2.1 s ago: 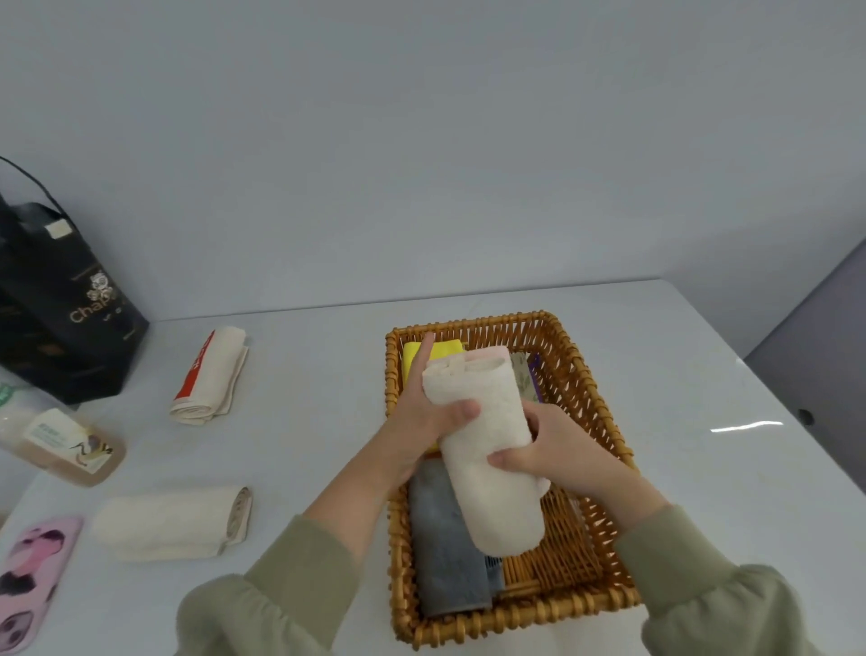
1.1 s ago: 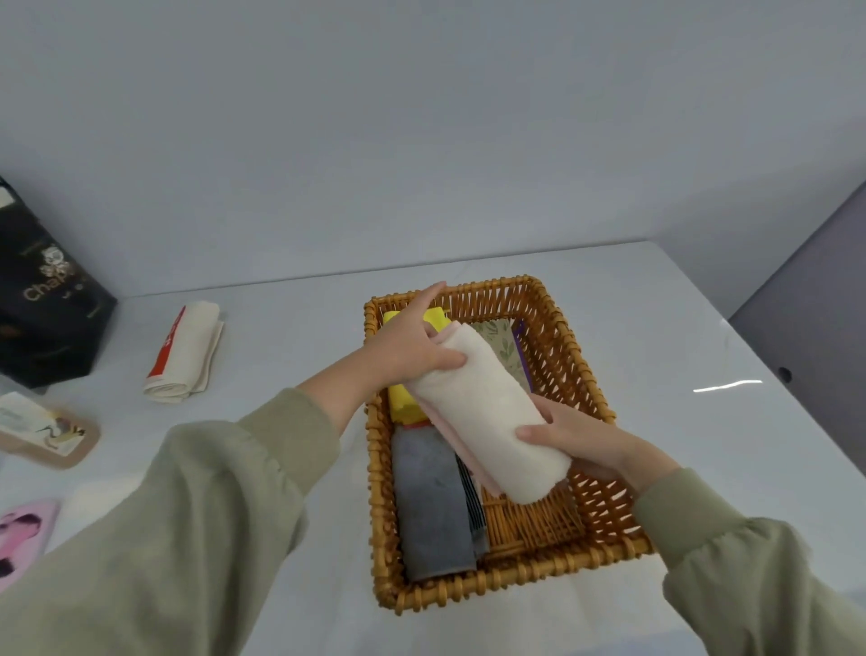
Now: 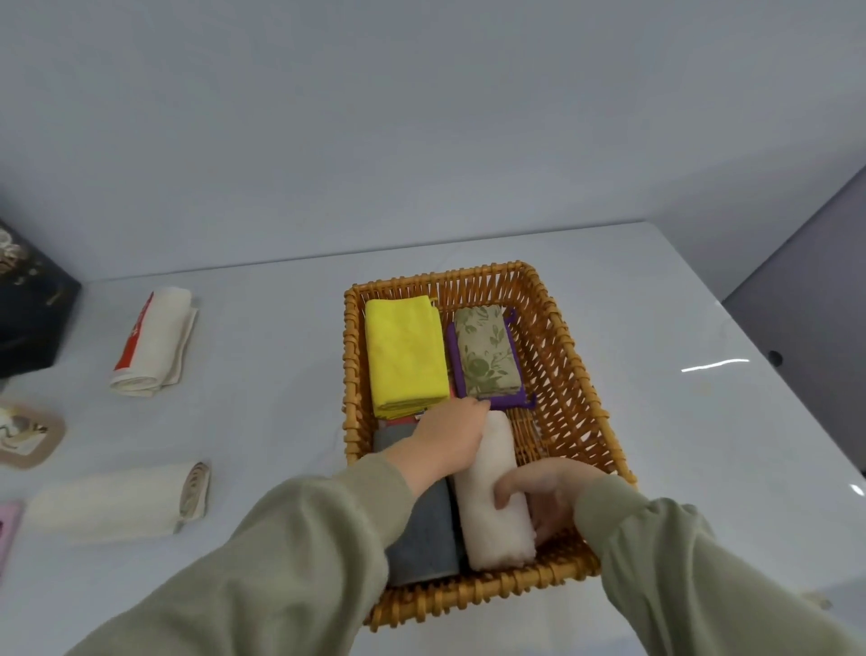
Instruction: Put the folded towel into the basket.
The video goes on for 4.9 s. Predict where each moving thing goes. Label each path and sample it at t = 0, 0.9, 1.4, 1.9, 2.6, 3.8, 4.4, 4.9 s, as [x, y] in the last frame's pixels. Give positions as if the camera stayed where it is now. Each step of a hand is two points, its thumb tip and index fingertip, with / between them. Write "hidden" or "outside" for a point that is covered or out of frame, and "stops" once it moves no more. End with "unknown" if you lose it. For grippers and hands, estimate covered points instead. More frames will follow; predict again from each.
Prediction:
cream and pink folded towel: [491, 491] [471, 487] [472, 495] [472, 493] stops
white folded towel: [119, 503] [119, 503] [119, 503] [119, 503] [119, 503] [180, 407] [309, 344] [426, 399]
left hand: [475, 424]/[483, 410] [429, 510]/[422, 412] [456, 549]/[473, 430] [455, 524]/[474, 425] [263, 436]/[270, 396] [206, 393]/[240, 363] [331, 302]/[313, 301] [411, 324]/[400, 289]
right hand: [494, 518]/[502, 498] [480, 499]/[479, 484] [476, 535]/[482, 525] [478, 521]/[499, 516] [353, 386]/[339, 379] [303, 333]/[289, 334] [310, 375]/[331, 345] [430, 428]/[414, 396]

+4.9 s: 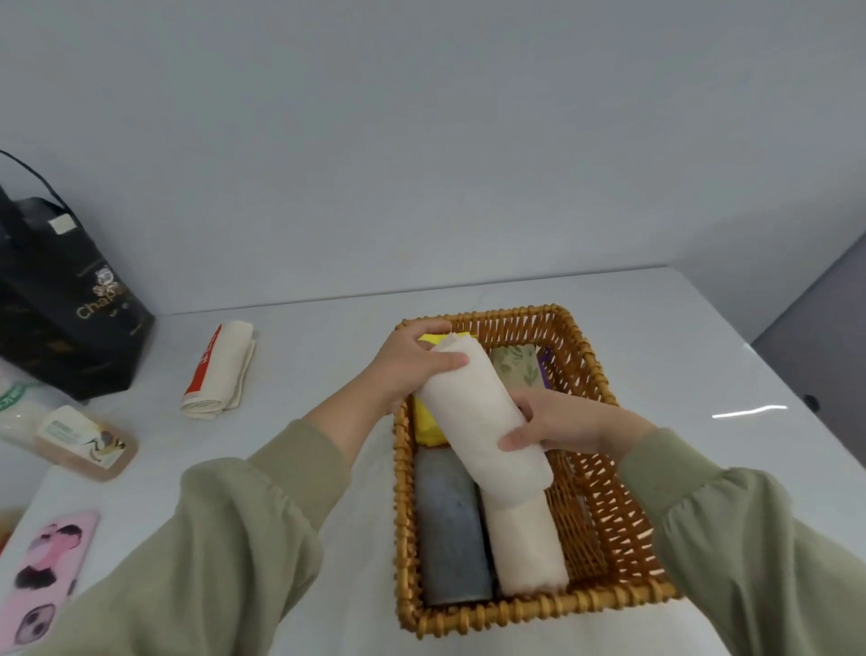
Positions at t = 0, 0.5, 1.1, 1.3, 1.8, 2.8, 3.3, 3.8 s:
white folded towel: [484, 419] [583, 462] [577, 512] [573, 513] [575, 513] [568, 497] stops
leaf-print and purple cloth stack: [518, 369] [518, 369] [518, 369] [518, 369] [518, 369] [521, 392] [516, 394] [511, 393]
left hand: [468, 354]/[456, 324] [540, 513]/[516, 448] [535, 545]/[513, 456] [536, 545]/[513, 457] [531, 576]/[518, 463] [477, 401]/[466, 357] [478, 422]/[464, 375] [477, 424]/[466, 377]
right hand: [487, 447]/[469, 419] [564, 439]/[588, 436] [567, 488]/[588, 484] [562, 483]/[574, 483] [565, 550]/[548, 456] [538, 395]/[544, 392] [512, 399]/[550, 398] [489, 398]/[520, 399]

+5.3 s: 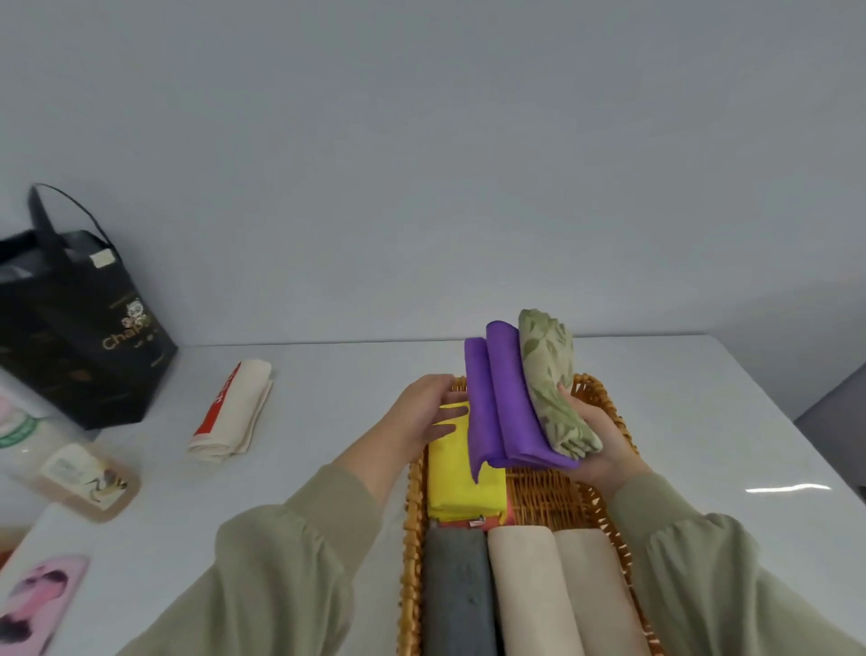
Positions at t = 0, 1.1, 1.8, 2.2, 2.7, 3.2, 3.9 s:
leaf-print and purple cloth stack: [532, 392] [480, 416] [464, 436] [463, 447] [463, 450] [462, 440] [462, 440]
left hand: [454, 379]/[464, 383] [482, 368]/[440, 347] [470, 473]/[466, 400] [461, 499]/[453, 398] [452, 498]/[459, 406] [440, 452]/[435, 386] [222, 406]/[226, 411]
right hand: [557, 402]/[521, 393] [491, 426]/[480, 421] [481, 440]/[495, 391] [455, 471]/[464, 407] [452, 476]/[464, 417] [473, 401]/[480, 371] [302, 427]/[319, 409]

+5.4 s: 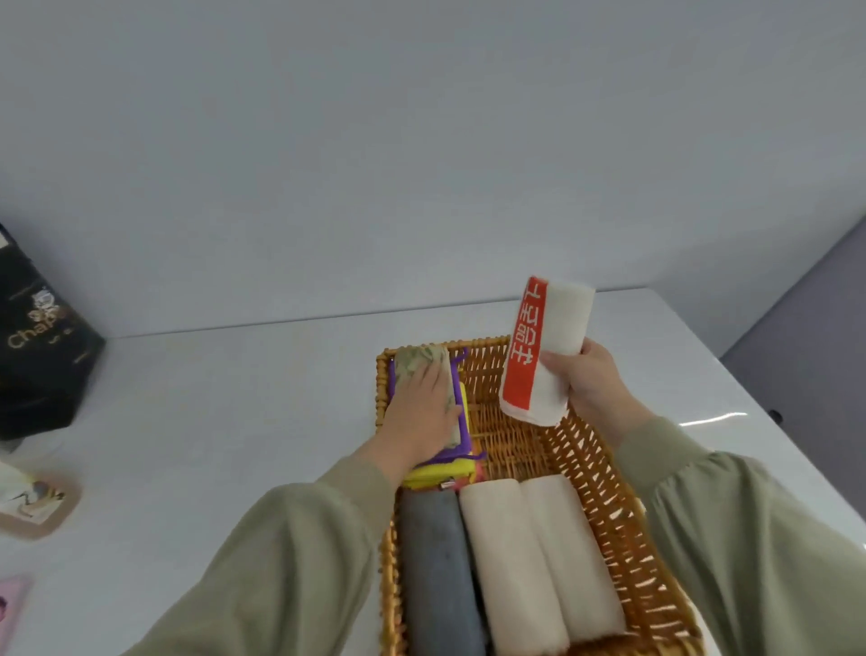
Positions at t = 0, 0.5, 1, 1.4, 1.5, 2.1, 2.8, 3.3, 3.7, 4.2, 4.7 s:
white towel with red stripe: [545, 352] [514, 406] [511, 421] [509, 418] [511, 415] [508, 416] [498, 423] [499, 421] [497, 425] [496, 421] [501, 445]
left hand: [460, 396]/[445, 360] [465, 415]/[445, 367] [465, 415]/[446, 368] [465, 417]/[446, 369] [465, 417]/[446, 368] [463, 418]/[446, 370] [464, 418]/[446, 371] [465, 419]/[447, 371] [466, 420]/[448, 372] [464, 419]/[447, 372] [404, 370]/[413, 377]
right hand: [538, 358]/[542, 341] [506, 403]/[509, 396] [511, 415]/[515, 419] [502, 410]/[509, 414] [504, 404]/[517, 403] [496, 404]/[508, 423] [490, 435]/[506, 442] [503, 434]/[511, 434] [502, 441]/[502, 452] [486, 427]/[501, 397] [469, 373]/[461, 381]

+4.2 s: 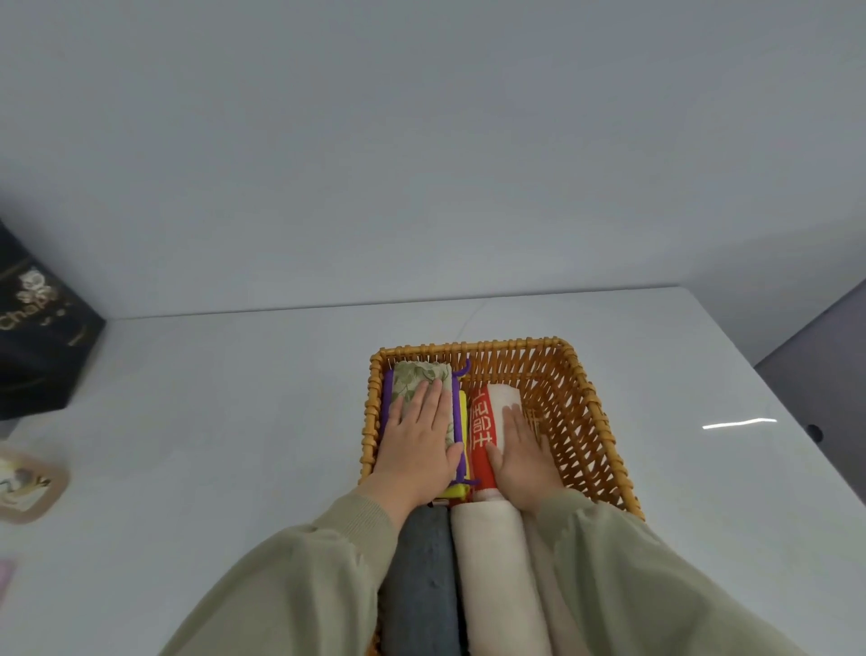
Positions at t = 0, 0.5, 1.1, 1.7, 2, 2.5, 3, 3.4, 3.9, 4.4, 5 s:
leaf-print and purple cloth stack: [425, 422] [423, 412] [423, 409] [421, 396] [435, 393] [445, 386] [444, 390] [468, 391] [541, 400] [541, 424] [518, 398]
white towel with red stripe: [495, 438] [492, 478] stops
left hand: [461, 431]/[445, 378] [396, 376]/[405, 384] [389, 394]/[401, 363] [374, 373]/[389, 356] [386, 362]/[386, 397] [407, 352]/[425, 393] [420, 354]/[439, 392] [461, 384]/[446, 385] [517, 393]/[522, 399] [525, 391]/[517, 388] [496, 375]/[465, 362]
right hand: [487, 438]/[506, 405] [468, 383]/[459, 390] [419, 407]/[437, 415] [420, 393]/[424, 395] [432, 387]/[431, 393] [447, 380]/[441, 382] [439, 381]/[451, 392] [463, 397]/[462, 402] [536, 391]/[558, 379] [539, 418]/[536, 397] [497, 449]/[513, 400]

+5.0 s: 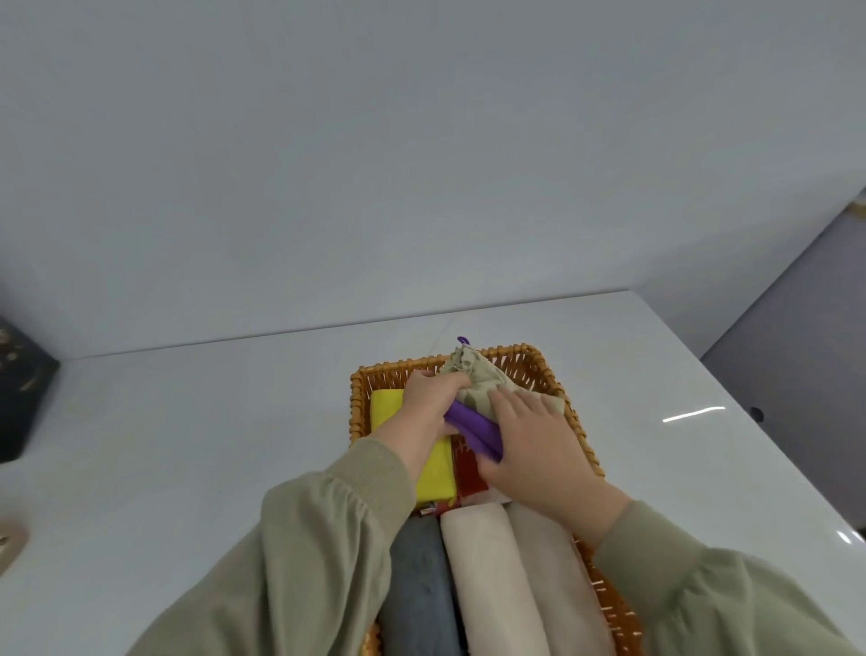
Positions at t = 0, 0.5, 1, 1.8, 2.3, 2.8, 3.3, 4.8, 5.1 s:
leaf-print and purple cloth stack: [495, 403] [498, 397] [517, 409] [515, 416] [513, 417] [516, 423] [515, 433] stops
left hand: [473, 383]/[443, 373] [491, 368]/[481, 374] [504, 415]/[529, 415] [518, 394]/[511, 407] [511, 388]/[490, 397] [495, 392]/[506, 360] [499, 417]/[538, 407] [496, 422]/[519, 407] [497, 403]/[503, 402]
right hand: [480, 452]/[490, 405] [512, 429]/[522, 402] [530, 419]/[543, 394] [515, 486]/[515, 416] [534, 497]/[526, 430] [523, 473]/[524, 451] [522, 473]/[520, 437] [529, 465]/[524, 423] [538, 464]/[526, 434]

